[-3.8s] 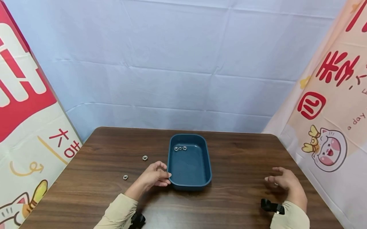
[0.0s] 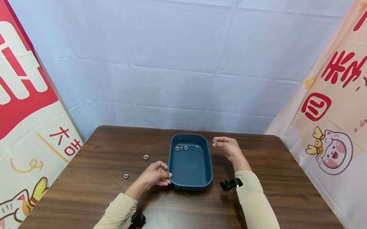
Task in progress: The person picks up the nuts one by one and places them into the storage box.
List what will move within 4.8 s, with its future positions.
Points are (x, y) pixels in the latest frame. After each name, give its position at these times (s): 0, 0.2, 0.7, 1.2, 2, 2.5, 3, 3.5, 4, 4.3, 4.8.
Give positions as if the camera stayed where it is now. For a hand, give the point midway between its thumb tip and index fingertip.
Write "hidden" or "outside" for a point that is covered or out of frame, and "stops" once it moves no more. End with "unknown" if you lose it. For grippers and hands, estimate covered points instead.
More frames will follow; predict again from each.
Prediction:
silver metal nut: (214, 141) (211, 141) (206, 142) (195, 139) (190, 147) stops
left hand: (174, 172) (174, 172) (174, 172) (174, 172) (174, 172) (174, 172) (174, 172) (174, 172) (172, 171) (169, 168) (164, 168)
right hand: (218, 142) (215, 142) (211, 141) (199, 140) (197, 147) (196, 147) (190, 148) (189, 149) (191, 154) (196, 158) (203, 161)

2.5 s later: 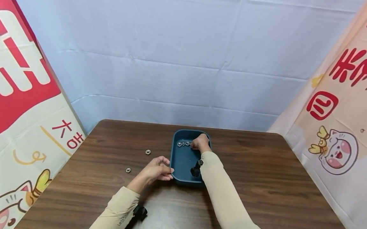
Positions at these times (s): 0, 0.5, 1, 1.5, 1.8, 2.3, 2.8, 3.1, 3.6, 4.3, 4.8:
left hand: (176, 168) (176, 168) (176, 168) (174, 167) (171, 164) (166, 164) (160, 166) (154, 168) (147, 170) (137, 171) (134, 175)
right hand: (198, 144) (192, 145) (191, 145) (193, 150) (198, 155) (205, 158) (217, 164) (217, 165) (217, 169) stops

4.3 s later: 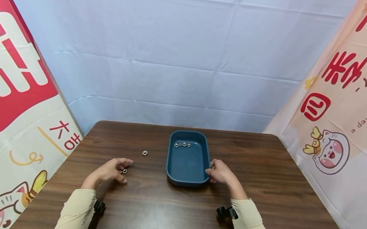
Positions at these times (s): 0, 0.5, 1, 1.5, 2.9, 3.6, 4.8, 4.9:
silver metal nut: (125, 171) (126, 173) (127, 173) (130, 165) (158, 147) (175, 133) (197, 140) (197, 142)
left hand: (135, 171) (131, 175) (130, 176) (135, 167) (162, 148) (181, 135) (202, 141) (202, 142)

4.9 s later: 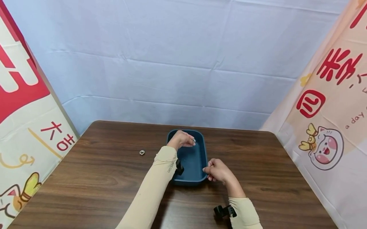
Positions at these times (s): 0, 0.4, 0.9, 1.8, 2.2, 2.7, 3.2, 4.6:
silver metal nut: (194, 141) (197, 147) (195, 151) stops
left hand: (199, 141) (201, 148) (199, 152) (200, 150) (203, 151) (198, 152) (190, 151) (154, 151)

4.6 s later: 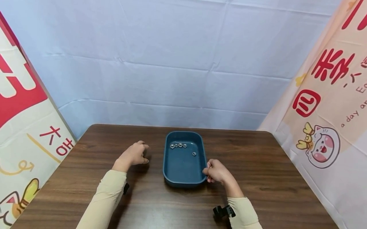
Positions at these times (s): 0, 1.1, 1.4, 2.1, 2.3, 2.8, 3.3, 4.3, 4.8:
silver metal nut: hidden (141, 155) (141, 155) (141, 151) (146, 151) (157, 146) (167, 143) (183, 137) (190, 147)
left hand: (153, 155) (147, 157) (146, 157) (146, 153) (150, 153) (163, 148) (172, 144) (188, 139) (195, 148)

